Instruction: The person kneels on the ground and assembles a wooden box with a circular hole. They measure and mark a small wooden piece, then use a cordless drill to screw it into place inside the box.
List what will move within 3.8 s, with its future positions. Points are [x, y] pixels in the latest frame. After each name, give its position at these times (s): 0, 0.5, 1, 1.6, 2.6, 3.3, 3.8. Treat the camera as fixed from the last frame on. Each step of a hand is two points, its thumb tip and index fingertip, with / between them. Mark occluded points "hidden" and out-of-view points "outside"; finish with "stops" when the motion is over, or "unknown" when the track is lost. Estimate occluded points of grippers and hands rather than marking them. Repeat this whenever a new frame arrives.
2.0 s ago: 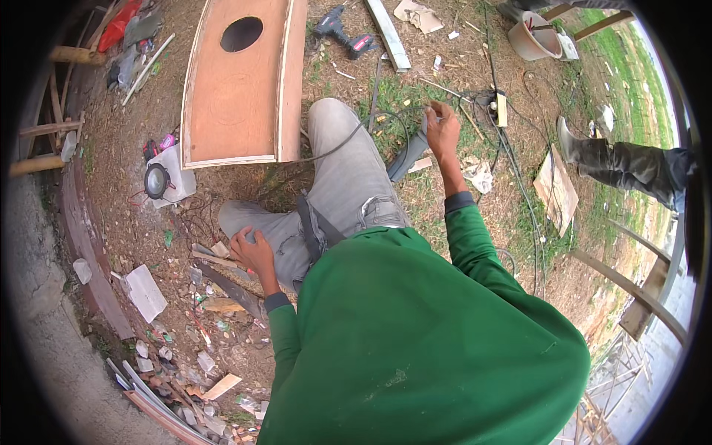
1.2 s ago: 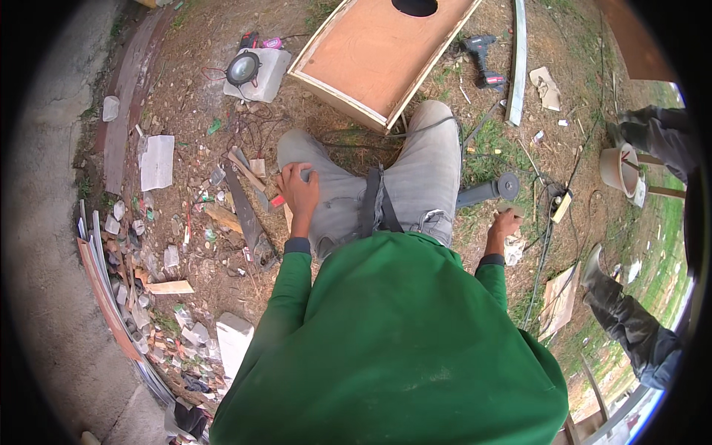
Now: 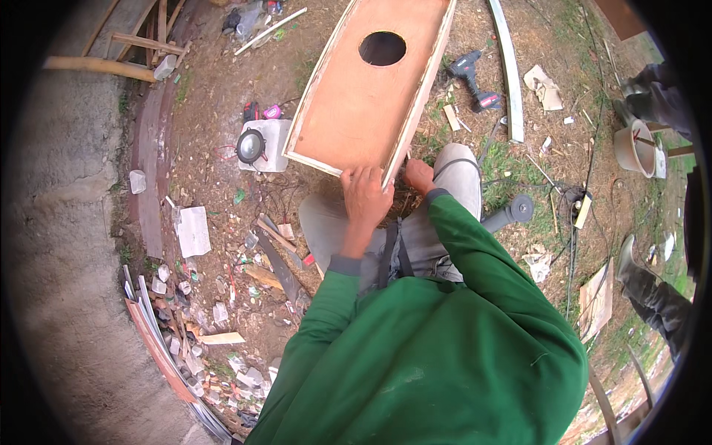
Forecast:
small wooden strip: hidden [433, 171] [374, 168] [365, 124] [355, 118] [348, 120] [349, 114]
left hand: [389, 182]/[379, 173] [378, 184]/[371, 174] [366, 189]/[358, 176] [359, 163]/[352, 151] [359, 130]/[360, 135] [350, 136]/[348, 134] [338, 129]/[335, 120]
right hand: [407, 169]/[409, 170] [430, 181]/[427, 178] [378, 187]/[366, 179] [369, 131]/[367, 124] [364, 137]/[366, 135] [434, 146]/[434, 141] [431, 184]/[432, 173]

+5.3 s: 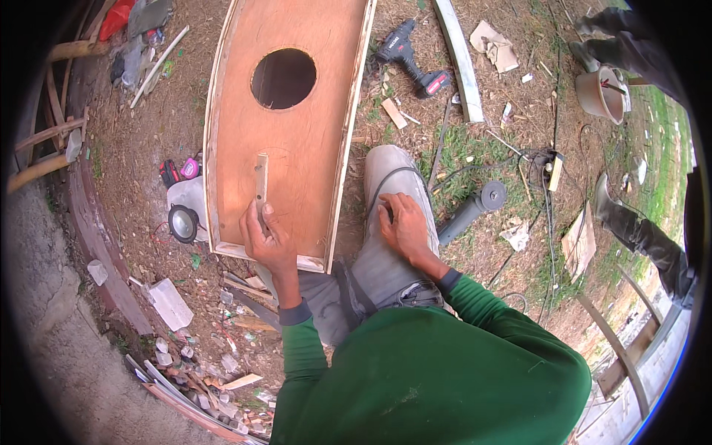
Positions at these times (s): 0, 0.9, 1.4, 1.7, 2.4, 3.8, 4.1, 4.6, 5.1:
small wooden strip: [261, 182] [287, 174] [286, 165] [285, 165] [274, 157] [283, 167] [242, 194] [266, 249] [267, 251]
pink tape measure: [190, 169] [190, 169] [190, 169] [190, 169] [190, 169] [190, 169] [190, 169] [190, 169] [204, 156]
left hand: [265, 206]/[254, 199] [291, 195]/[280, 188] [292, 187]/[283, 183] [289, 188]/[280, 180] [272, 183]/[265, 173] [286, 192]/[276, 187] [253, 221]/[244, 216] [278, 260]/[272, 263] [280, 262]/[272, 266]
right hand: [383, 208]/[383, 197] [443, 149]/[442, 149] [440, 169]/[443, 171] [418, 182]/[424, 183] [418, 178]/[423, 177] [435, 158]/[436, 149] [439, 137]/[447, 125] [187, 168]/[178, 165] [207, 155]/[199, 152]

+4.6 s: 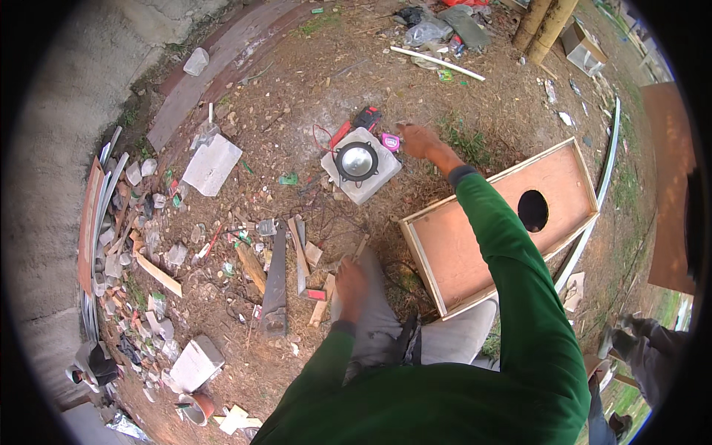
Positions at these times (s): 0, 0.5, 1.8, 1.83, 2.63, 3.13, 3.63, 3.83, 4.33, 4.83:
small wooden strip: [360, 248] [360, 250] [439, 249] [443, 243] [451, 213] stops
pink tape measure: [390, 142] [395, 146] [537, 243] [539, 237] [528, 214] stops
left hand: [358, 264]/[350, 260] [360, 267]/[349, 261] [444, 266]/[439, 261] [444, 259]/[437, 254] [448, 229]/[440, 220] stops
right hand: [404, 144]/[399, 132] [395, 148]/[393, 139] [523, 249]/[523, 242] [529, 239]/[528, 233] [522, 207]/[522, 204] stops

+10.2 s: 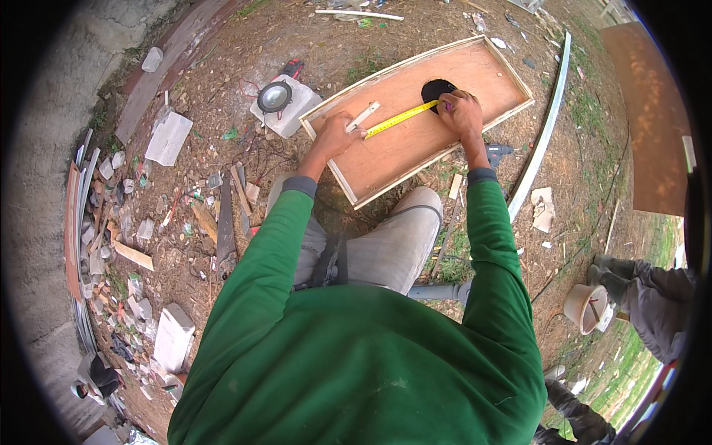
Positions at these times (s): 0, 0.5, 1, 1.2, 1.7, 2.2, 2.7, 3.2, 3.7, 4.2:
small wooden strip: [363, 116] [362, 116] [362, 116] [362, 117] [350, 109] [354, 106] [366, 117] [370, 115] [366, 116] [377, 121]
pink tape measure: [445, 106] [446, 105] [446, 106] [446, 106] [444, 107] [445, 109] [432, 108] [431, 105] [444, 122] [435, 112]
left hand: [366, 134]/[355, 129] [365, 131]/[354, 126] [365, 133]/[354, 129] [365, 134]/[354, 129] [357, 128]/[350, 120] [355, 118]/[347, 111] [365, 132]/[358, 132] [367, 135]/[358, 133] [369, 133]/[361, 131] [372, 137]/[365, 134]
right hand: [443, 103]/[443, 104] [443, 103]/[444, 104] [443, 104]/[443, 104] [443, 104]/[443, 104] [442, 104]/[441, 105] [442, 107]/[439, 104] [425, 106]/[428, 106] [430, 102]/[429, 106] [439, 121]/[438, 121] [430, 110]/[432, 111]

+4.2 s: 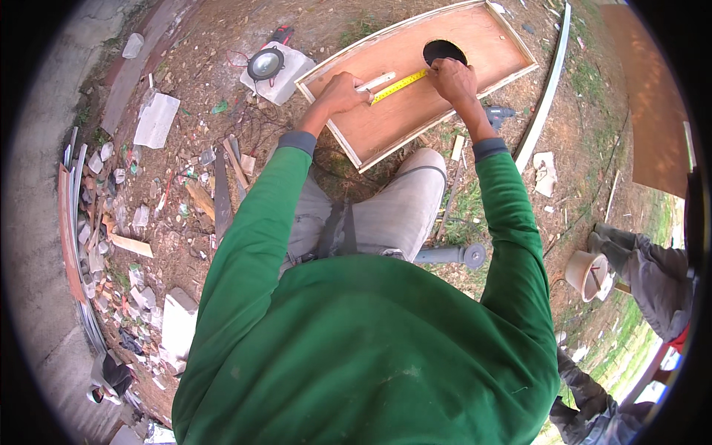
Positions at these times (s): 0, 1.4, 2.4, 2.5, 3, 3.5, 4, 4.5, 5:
pink tape measure: [437, 72] [434, 76] [439, 101] [439, 100] [437, 97] [437, 95] [439, 92] stops
right hand: [431, 70]/[433, 72] [417, 74]/[425, 66] [411, 78]/[420, 75] [411, 78]/[419, 75] [414, 78]/[417, 74] [414, 78]/[414, 71] [415, 80]/[415, 73] [414, 79]/[417, 73] [414, 75]/[413, 67]

